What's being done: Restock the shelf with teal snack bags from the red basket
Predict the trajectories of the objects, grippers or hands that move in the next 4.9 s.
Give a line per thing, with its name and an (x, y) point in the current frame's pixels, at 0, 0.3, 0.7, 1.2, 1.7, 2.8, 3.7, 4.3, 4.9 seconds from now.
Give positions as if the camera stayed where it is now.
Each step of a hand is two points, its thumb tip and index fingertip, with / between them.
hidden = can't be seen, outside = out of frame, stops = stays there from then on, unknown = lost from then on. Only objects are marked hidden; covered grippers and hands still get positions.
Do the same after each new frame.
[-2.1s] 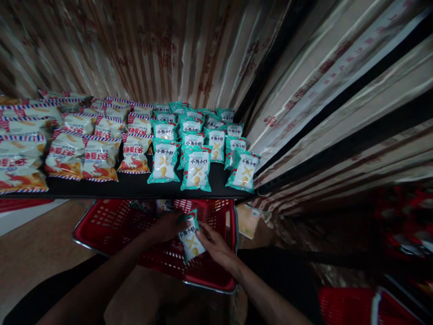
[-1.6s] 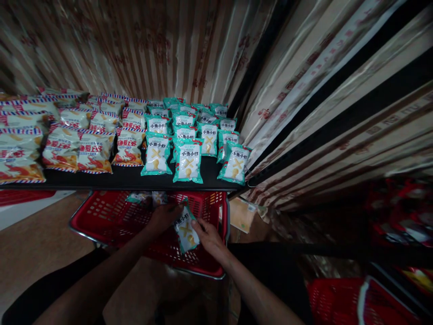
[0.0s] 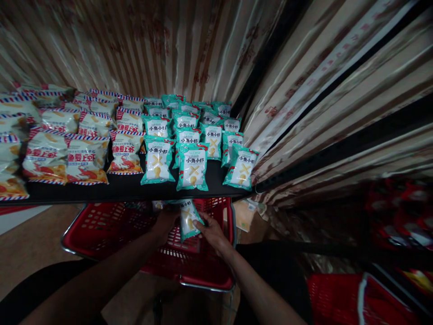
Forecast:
teal snack bag: (189, 220) (190, 219) (181, 223) (179, 236) (179, 243) (195, 227) (204, 231) (209, 222) (202, 209)
left hand: (182, 210)/(180, 206) (188, 214)/(181, 208) (187, 212)/(182, 207) (175, 222)/(179, 224) (179, 231)/(179, 221) (196, 228)/(188, 216) (204, 228)/(200, 218) (210, 229)/(201, 210) (199, 213)/(191, 196)
right hand: (193, 220)/(193, 215) (194, 224)/(195, 213) (187, 245)/(184, 224) (184, 253)/(183, 231) (180, 276)/(187, 237) (202, 237)/(198, 218) (216, 221)/(203, 222) (221, 213)/(207, 217) (211, 211)/(204, 201)

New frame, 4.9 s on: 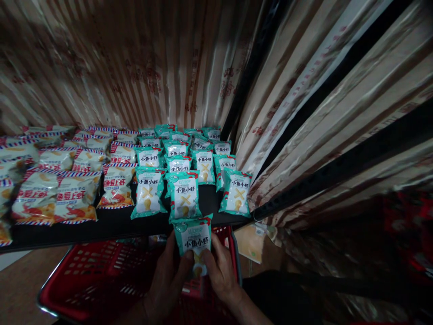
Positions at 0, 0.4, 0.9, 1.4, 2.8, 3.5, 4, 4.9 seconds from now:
teal snack bag: (195, 246) (197, 249) (196, 249) (207, 222) (216, 192) (213, 187) (211, 185) (210, 178)
left hand: (189, 251)/(183, 229) (191, 255)/(186, 232) (191, 258)/(184, 232) (204, 233)/(187, 211) (225, 220)/(214, 201) (219, 209)/(205, 192) (218, 207)/(209, 191) (211, 207)/(209, 190)
right hand: (203, 248)/(197, 235) (205, 250)/(200, 234) (211, 251)/(206, 232) (218, 240)/(228, 217) (228, 217)/(231, 197) (222, 212)/(222, 193) (219, 206)/(215, 189) (221, 207)/(217, 193)

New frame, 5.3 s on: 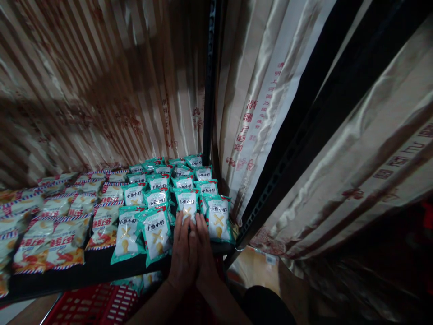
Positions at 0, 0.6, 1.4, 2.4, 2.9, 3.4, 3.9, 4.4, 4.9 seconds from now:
teal snack bag: (157, 235) (157, 235) (157, 235) (155, 233) (159, 230) (171, 226) (170, 227) (174, 228) (174, 226)
left hand: (188, 238)/(189, 219) (187, 233)/(187, 217) (188, 245)/(186, 223) (168, 249)/(156, 231) (170, 247)/(158, 230) (173, 248)/(166, 230) (175, 244)/(160, 227) (175, 245)/(164, 228) (176, 241)/(162, 224)
right hand: (195, 239)/(195, 221) (195, 233)/(197, 215) (193, 244)/(193, 224) (184, 243)/(179, 229) (189, 245)/(181, 230) (190, 244)/(185, 225) (189, 244)/(184, 224) (189, 244)/(188, 224) (188, 244)/(191, 223)

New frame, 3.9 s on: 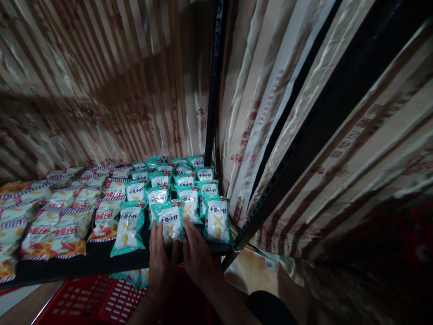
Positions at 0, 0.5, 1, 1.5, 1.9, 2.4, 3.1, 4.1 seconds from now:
teal snack bag: (170, 224) (174, 224) (174, 223) (177, 224) (180, 223) (182, 223) (184, 221) (186, 220)
left hand: (174, 241)/(160, 223) (174, 242)/(164, 224) (175, 238)/(162, 220) (178, 240)/(168, 222) (180, 240)/(170, 222) (180, 240)/(173, 223) (179, 238)/(174, 221) (182, 233)/(177, 218)
right hand: (187, 241)/(183, 222) (188, 242)/(187, 222) (186, 242)/(190, 221) (188, 240)/(192, 219) (187, 240)/(193, 218) (187, 239)/(190, 218) (190, 237)/(192, 216) (192, 235)/(195, 213)

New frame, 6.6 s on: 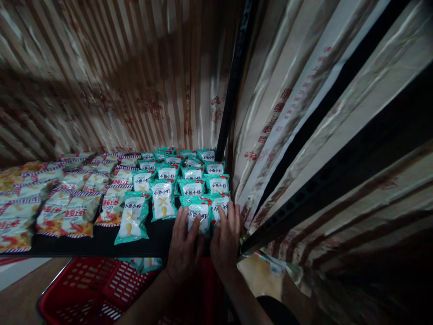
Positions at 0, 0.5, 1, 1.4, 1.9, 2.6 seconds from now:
left hand: (196, 236)/(200, 218) (197, 238)/(198, 217) (162, 234)/(162, 217) (140, 228)/(127, 214) (138, 223)/(125, 210) (146, 215)/(132, 202)
right hand: (219, 225)/(219, 207) (216, 228)/(215, 210) (184, 259)/(178, 239) (157, 280)/(144, 262) (163, 263)/(153, 247) (168, 257)/(158, 240)

